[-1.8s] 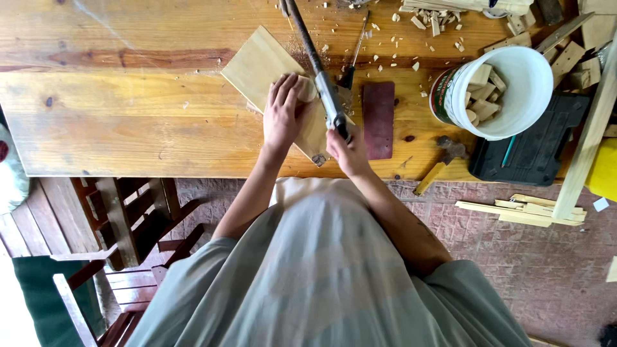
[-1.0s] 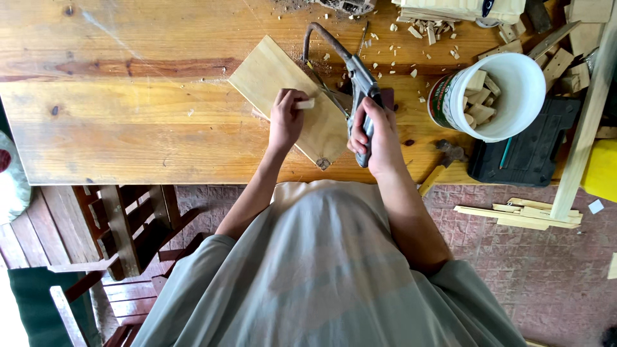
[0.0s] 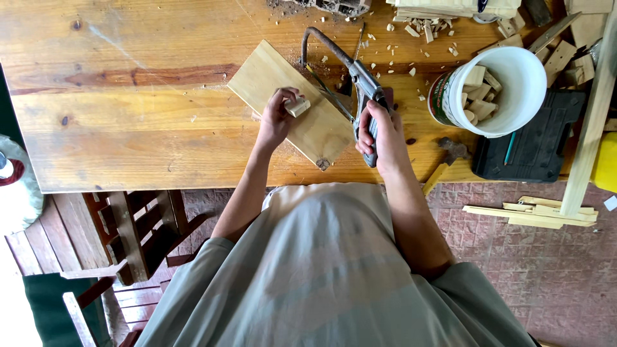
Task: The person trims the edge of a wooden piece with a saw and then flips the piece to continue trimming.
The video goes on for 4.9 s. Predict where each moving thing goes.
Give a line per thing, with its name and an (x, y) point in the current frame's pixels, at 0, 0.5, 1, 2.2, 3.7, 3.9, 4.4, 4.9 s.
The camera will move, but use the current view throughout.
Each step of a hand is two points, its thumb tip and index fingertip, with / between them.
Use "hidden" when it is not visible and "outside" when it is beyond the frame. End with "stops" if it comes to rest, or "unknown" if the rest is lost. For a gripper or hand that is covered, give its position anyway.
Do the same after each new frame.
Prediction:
metal hacksaw: (347, 81) (346, 75) (343, 71) (327, 66) (303, 65) (313, 60) (311, 59) (297, 50)
small rounded wooden piece: (297, 106) (299, 92) (301, 92) (305, 86) hidden hidden hidden hidden
left hand: (291, 117)/(294, 104) (287, 100)/(301, 92) (303, 100)/(302, 94) (313, 97)/(308, 84) (300, 52)/(279, 28) (292, 65)/(275, 27) (290, 61)/(274, 18) (286, 50)/(271, 17)
right hand: (369, 102)/(359, 126) (368, 103)/(359, 128) (354, 113)/(350, 135) (336, 120)/(333, 139) (316, 111)/(320, 138) (328, 101)/(322, 121) (329, 102)/(324, 130) (310, 94)/(305, 100)

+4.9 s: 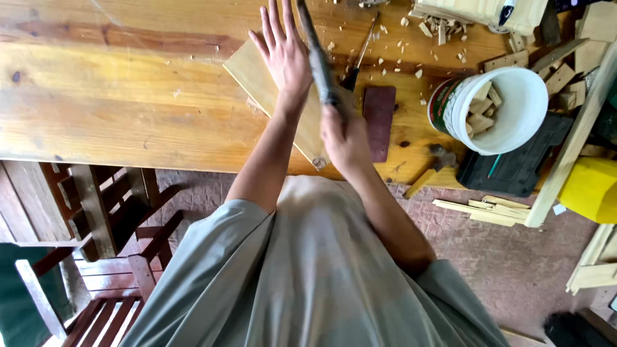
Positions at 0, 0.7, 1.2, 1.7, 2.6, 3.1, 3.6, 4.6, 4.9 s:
metal hacksaw: (317, 56) (321, 71) (329, 68) (335, 91) (339, 99) (335, 90) (336, 98) (352, 108) (347, 107)
left hand: (294, 38)/outside (299, 52)/(279, 2) (316, 97)/(310, 82) (312, 92)/(314, 82) (313, 93)/(314, 84) (314, 100)/(316, 88) (315, 98)/(316, 88) (315, 96)/(314, 82) (316, 92)/(309, 84)
right hand: (327, 108)/(317, 111) (340, 132)/(333, 152) (334, 130)/(343, 156) (336, 153)/(343, 174) (347, 156)/(344, 165) (342, 148)/(347, 168) (345, 155)/(353, 173) (365, 166)/(365, 177) (359, 169)/(361, 182)

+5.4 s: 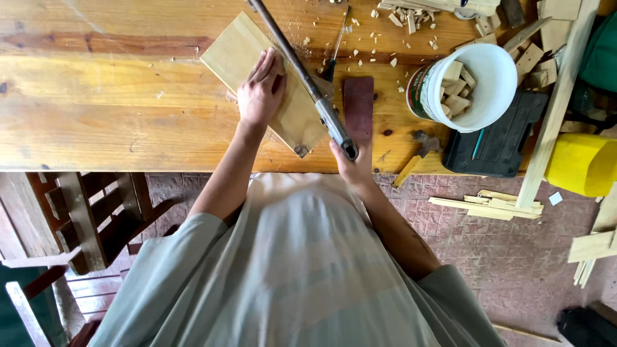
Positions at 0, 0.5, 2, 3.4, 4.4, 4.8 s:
metal hacksaw: (307, 79) (301, 71) (304, 82) (294, 62) (303, 68) (300, 62)
right hand: (331, 140)/(344, 157) (320, 128)/(336, 147) (328, 146)/(340, 163) (305, 113)/(319, 130) (319, 130)/(329, 146) (313, 119)/(321, 133)

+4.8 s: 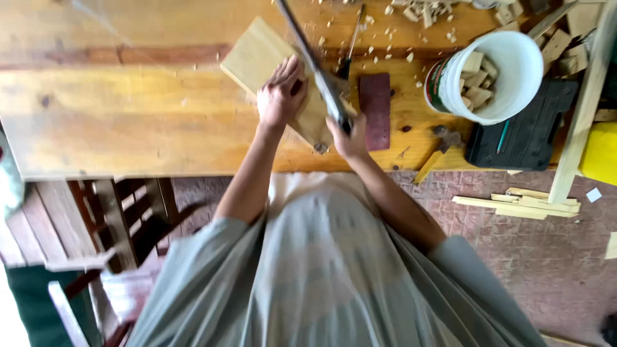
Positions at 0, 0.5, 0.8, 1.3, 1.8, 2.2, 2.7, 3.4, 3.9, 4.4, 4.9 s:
metal hacksaw: (313, 64) (321, 75) (318, 67) (320, 82) (333, 93) (334, 77) (342, 64) (369, 62) (318, 83) (327, 88) (328, 90)
small rounded wooden piece: (297, 68) (299, 72) (299, 71) (298, 72) (293, 66) (297, 69) (299, 82) (293, 86) (291, 71) (292, 65) (292, 65)
left hand: (305, 78)/(302, 62) (307, 80)/(302, 65) (307, 79)/(304, 66) (306, 81)/(302, 65) (302, 76)/(297, 60) (300, 79)/(298, 66) (304, 89)/(308, 82) (286, 73)/(279, 66) (297, 81)/(291, 68) (297, 77)/(291, 69) (297, 76)/(292, 62)
right hand: (328, 119)/(337, 132) (342, 141)/(345, 145) (335, 123)/(336, 128) (335, 134)/(351, 149) (356, 150)/(366, 147) (349, 132)/(361, 150) (345, 80)/(352, 107) (393, 138)/(400, 154) (342, 153)/(364, 170) (343, 150)/(362, 168) (339, 152)/(356, 170)

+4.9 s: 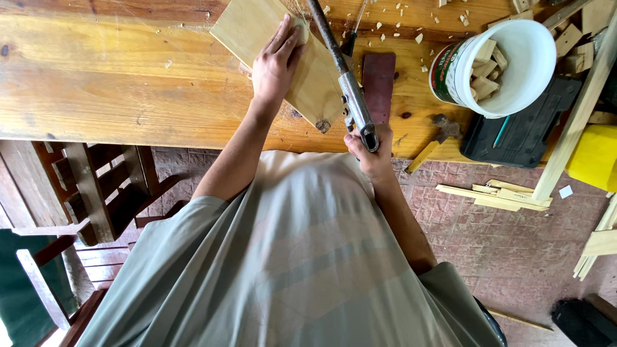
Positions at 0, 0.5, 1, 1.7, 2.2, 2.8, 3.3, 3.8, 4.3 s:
metal hacksaw: (341, 66) (343, 64) (342, 64) (350, 59) (341, 58) (332, 45) (349, 62) (334, 53) (334, 35)
left hand: (303, 45)/(299, 29) (303, 44)/(297, 24) (304, 43)/(297, 23) (296, 38)/(301, 34) outside unknown
right hand: (346, 135)/(362, 156) (347, 135)/(367, 153) (347, 134)/(361, 152) (357, 119)/(360, 129) (351, 125)/(358, 135) (343, 98)/(352, 116) (355, 124)/(361, 145) (345, 110)/(356, 127) (341, 101)/(344, 117)

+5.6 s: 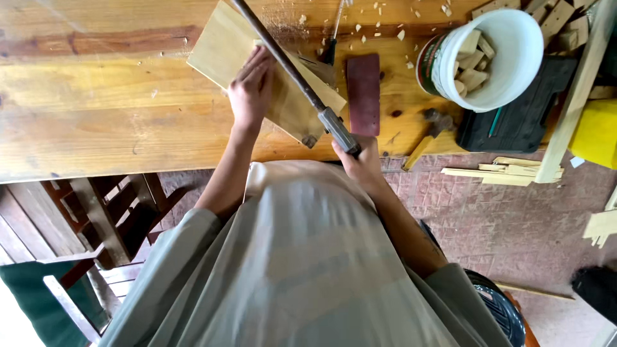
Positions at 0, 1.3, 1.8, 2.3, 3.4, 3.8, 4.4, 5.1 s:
metal hacksaw: (299, 77) (321, 77) (313, 73) (333, 85) (313, 55) (317, 53) (307, 60) (309, 59)
small rounded wooden piece: (262, 53) (284, 61) (284, 55) (283, 57) (294, 66) (292, 60) (288, 59) hidden
left hand: (269, 66)/(273, 58) (257, 43)/(232, 13) (267, 53)/(249, 13) (262, 43)/(247, 18) (287, 71)/(300, 61) (291, 71)/(297, 59) (286, 72)/(296, 60) (266, 41)/outside
right hand: (336, 142)/(354, 159) (342, 143)/(361, 161) (334, 129)/(339, 135) (356, 134)/(360, 145) (315, 116)/(329, 141) (323, 115)/(328, 126) (306, 109)/(324, 129) (314, 127)/(325, 150)

